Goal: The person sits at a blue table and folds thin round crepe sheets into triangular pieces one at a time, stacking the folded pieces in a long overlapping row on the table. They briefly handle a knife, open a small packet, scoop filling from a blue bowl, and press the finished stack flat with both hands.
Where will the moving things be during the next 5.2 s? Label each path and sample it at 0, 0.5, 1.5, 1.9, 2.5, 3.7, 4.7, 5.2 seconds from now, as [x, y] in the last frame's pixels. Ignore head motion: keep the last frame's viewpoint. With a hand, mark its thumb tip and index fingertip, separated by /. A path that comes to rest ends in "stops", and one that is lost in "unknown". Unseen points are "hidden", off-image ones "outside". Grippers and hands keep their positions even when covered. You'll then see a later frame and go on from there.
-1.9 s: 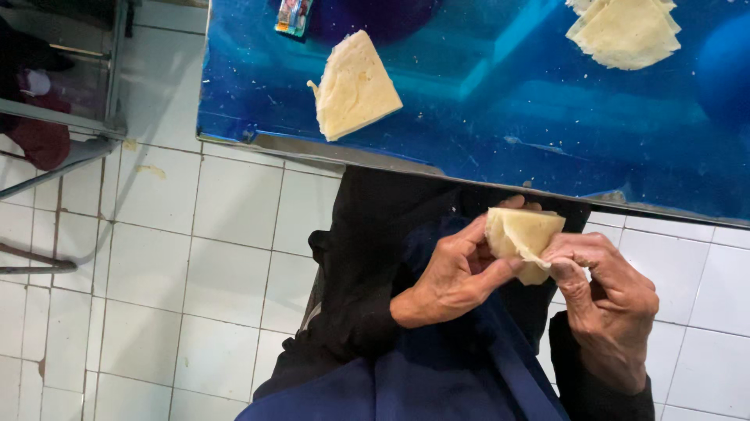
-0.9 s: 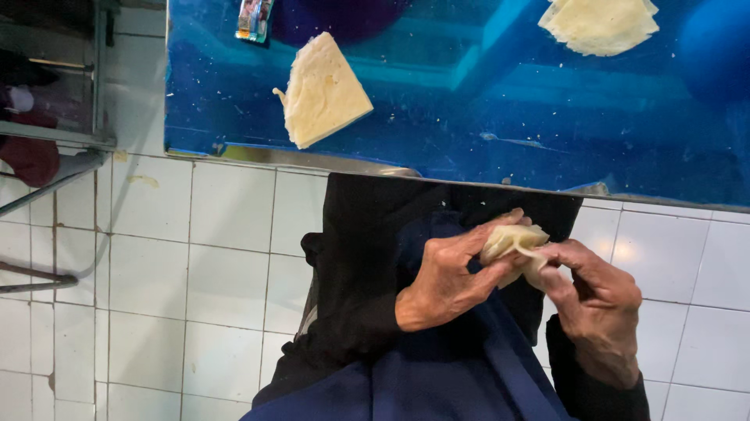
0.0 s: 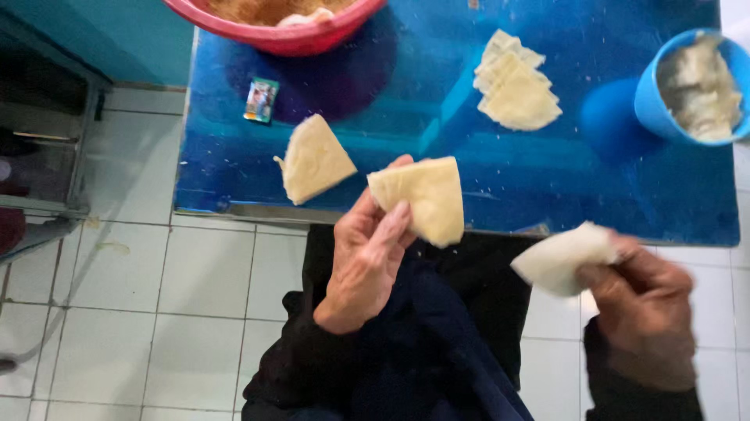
stack of pale triangular crepe sheets: [424, 196] [417, 153] [434, 152] [447, 146] [438, 150] [445, 150] [457, 152] [457, 161]
thin triangular crepe sheet: [565, 258] [523, 102] [518, 114] [518, 114] [518, 114] hidden hidden hidden
thin triangular crepe sheet: hidden hidden hidden [432, 164] [578, 55] [508, 118] stops
left hand: [404, 209]/[407, 166] [401, 172]/[397, 128] [433, 178]/[423, 121] [446, 172]/[437, 116] [422, 159]/[424, 117] [433, 179]/[425, 114] [453, 177]/[426, 96] [458, 172]/[423, 98]
right hand: [583, 267]/[579, 242] [545, 109]/[539, 105] [446, 192]/[452, 164] [454, 180]/[461, 159] [593, 62]/[594, 53] [476, 190]/[486, 162] [474, 169]/[483, 163] [479, 171]/[491, 159]

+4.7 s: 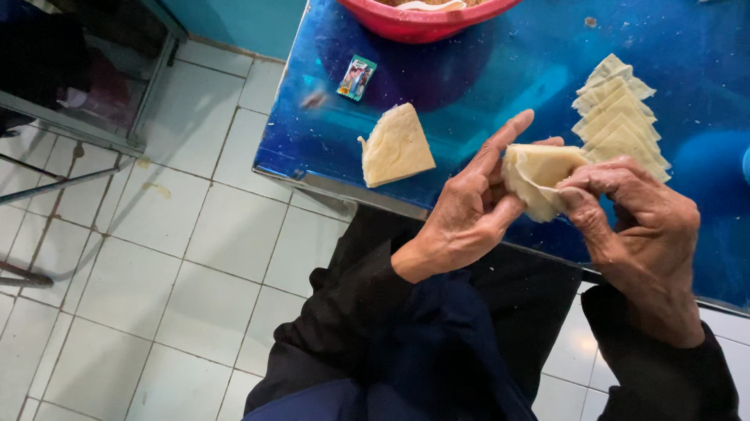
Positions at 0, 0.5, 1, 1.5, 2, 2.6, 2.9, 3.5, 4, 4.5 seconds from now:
stack of pale triangular crepe sheets: [544, 173] [541, 182] [535, 176] [535, 177] [538, 174] [545, 165] [547, 173] [552, 186] [543, 188] [543, 189]
thin triangular crepe sheet: [546, 189] [559, 178] [718, 90] [631, 169] [630, 167] [630, 167] [630, 167] hidden hidden hidden
thin triangular crepe sheet: hidden hidden hidden hidden hidden hidden [550, 181] [651, 181] [615, 182] [613, 192]
left hand: [532, 197]/[525, 109] [539, 194]/[521, 110] [528, 181]/[496, 105] [527, 183]/[495, 106] [526, 193]/[493, 99] [539, 196]/[511, 97] [547, 202]/[514, 97] [540, 189]/[509, 100] [535, 190]/[499, 102] [535, 190]/[499, 103]
right hand: [558, 193]/[567, 190] [565, 197]/[580, 188] [683, 148]/[698, 126] [622, 196]/[625, 182] [604, 212]/[631, 183] [551, 210]/[569, 191] [565, 193]/[572, 187] [676, 187]/[676, 185] [629, 207]/[636, 192] [624, 216]/[629, 200]

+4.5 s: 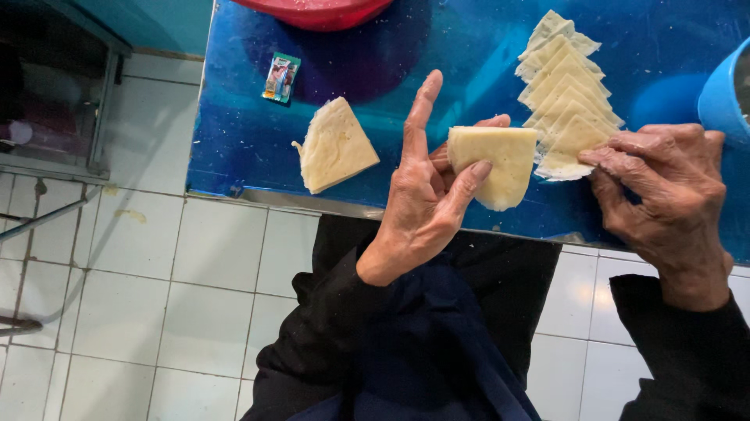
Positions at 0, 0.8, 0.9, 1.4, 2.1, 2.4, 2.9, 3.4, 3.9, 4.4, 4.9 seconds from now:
stack of pale triangular crepe sheets: [495, 163] [504, 150] [503, 150] [502, 168] [499, 164] [498, 163] [501, 158] [505, 152] [502, 156] [500, 163] [503, 170]
thin triangular crepe sheet: [573, 152] [573, 126] [573, 126] [573, 126] hidden hidden hidden hidden hidden hidden hidden
thin triangular crepe sheet: hidden [503, 158] [505, 155] [519, 156] [577, 151] [577, 161] [580, 164] hidden hidden hidden hidden
thin triangular crepe sheet: hidden hidden hidden hidden hidden hidden hidden [508, 161] [508, 164] [516, 159] [649, 124]
left hand: [487, 165]/[436, 78] [500, 176]/[449, 68] [502, 175]/[448, 68] [501, 173]/[443, 74] [492, 171]/[424, 81] [490, 170]/[422, 76] [487, 184]/[430, 70] [499, 177]/[438, 73] [494, 173]/[445, 77] [501, 171]/[445, 81] [491, 169]/[434, 78]
right hand: [588, 175]/[590, 158] [516, 173]/[524, 157] [518, 168]/[526, 154] [535, 167]/[550, 153] [595, 177]/[600, 161] [594, 189]/[596, 172] [579, 197]/[596, 174] [520, 170]/[525, 152] [518, 183]/[525, 162] [522, 176]/[533, 159] [669, 125]/[662, 115]

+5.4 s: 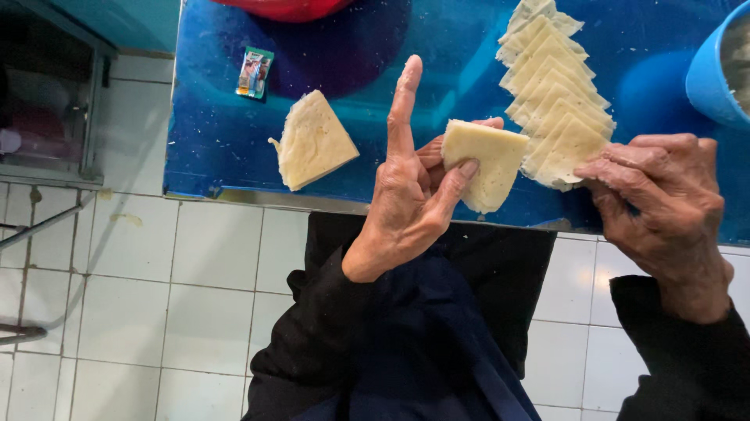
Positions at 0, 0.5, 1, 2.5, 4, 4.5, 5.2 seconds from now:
stack of pale triangular crepe sheets: [485, 160] [486, 160] [482, 140] [488, 160] [490, 138] [495, 138] [495, 146]
left hand: [473, 162]/[409, 76] [473, 160]/[408, 72] [466, 168]/[411, 54] [478, 157]/[413, 72] [468, 163]/[421, 54] [486, 159]/[426, 50] [475, 165]/[428, 58]
right hand: [582, 186]/[587, 171] [573, 193]/[583, 177] [487, 184]/[506, 161] [613, 172]/[621, 159] [487, 169]/[502, 152] [516, 166]/[515, 148] [524, 161]/[522, 154]

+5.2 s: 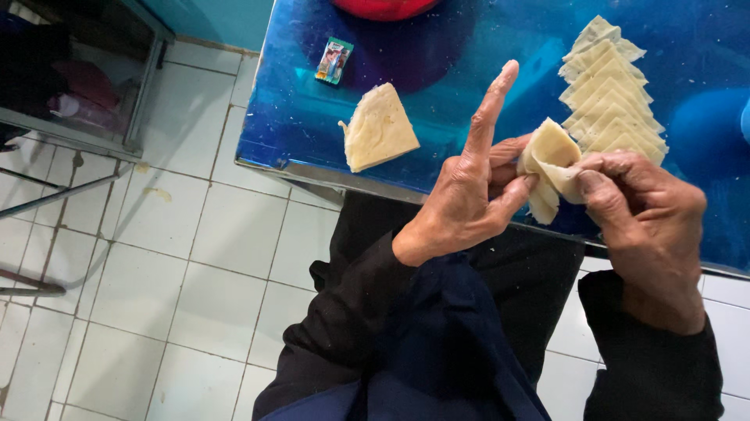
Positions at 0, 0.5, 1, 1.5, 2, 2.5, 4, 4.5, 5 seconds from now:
thin triangular crepe sheet: [564, 178] [623, 168] [624, 192] [627, 209] [643, 201] stops
thin triangular crepe sheet: hidden hidden hidden hidden hidden [551, 173] [671, 248] [661, 288] [627, 212]
left hand: [523, 179]/[497, 72] [527, 177]/[490, 77] [523, 176]/[481, 80] [522, 174]/[481, 78] [529, 171]/[487, 64] [532, 174]/[502, 72] [524, 172]/[480, 78] [524, 170]/[487, 72] [521, 171]/[479, 80]
right hand: [576, 178]/[573, 172] [651, 170]/[650, 170] [638, 215]/[644, 204] [637, 239]/[641, 227] [577, 218]/[602, 201] [554, 183]/[566, 175] [741, 249]/[681, 239] [703, 296]/[671, 287] [666, 238]/[671, 233]

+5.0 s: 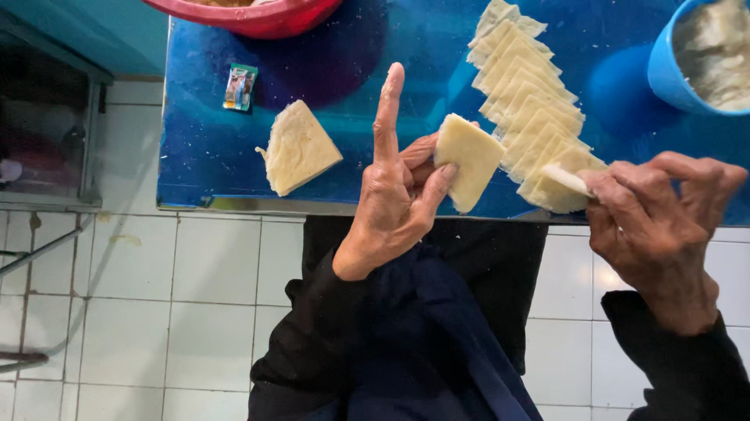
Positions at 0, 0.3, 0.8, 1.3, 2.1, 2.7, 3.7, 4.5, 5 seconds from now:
thin triangular crepe sheet: [570, 180] [569, 191] [578, 192] [579, 195] [575, 199] [578, 191] [573, 193] stops
left hand: [451, 163]/[386, 83] [452, 164]/[396, 83] [451, 164]/[398, 85] [453, 165]/[395, 91] [454, 166]/[404, 95] [451, 164]/[403, 93] [447, 167]/[386, 88] stops
right hand: [609, 199]/[612, 194] [599, 204]/[595, 201] [609, 201]/[587, 194] [615, 221]/[605, 205] [599, 177]/[593, 161] [626, 209]/[621, 197] [610, 195]/[628, 191] [607, 192]/[627, 195] [607, 196]/[620, 194]

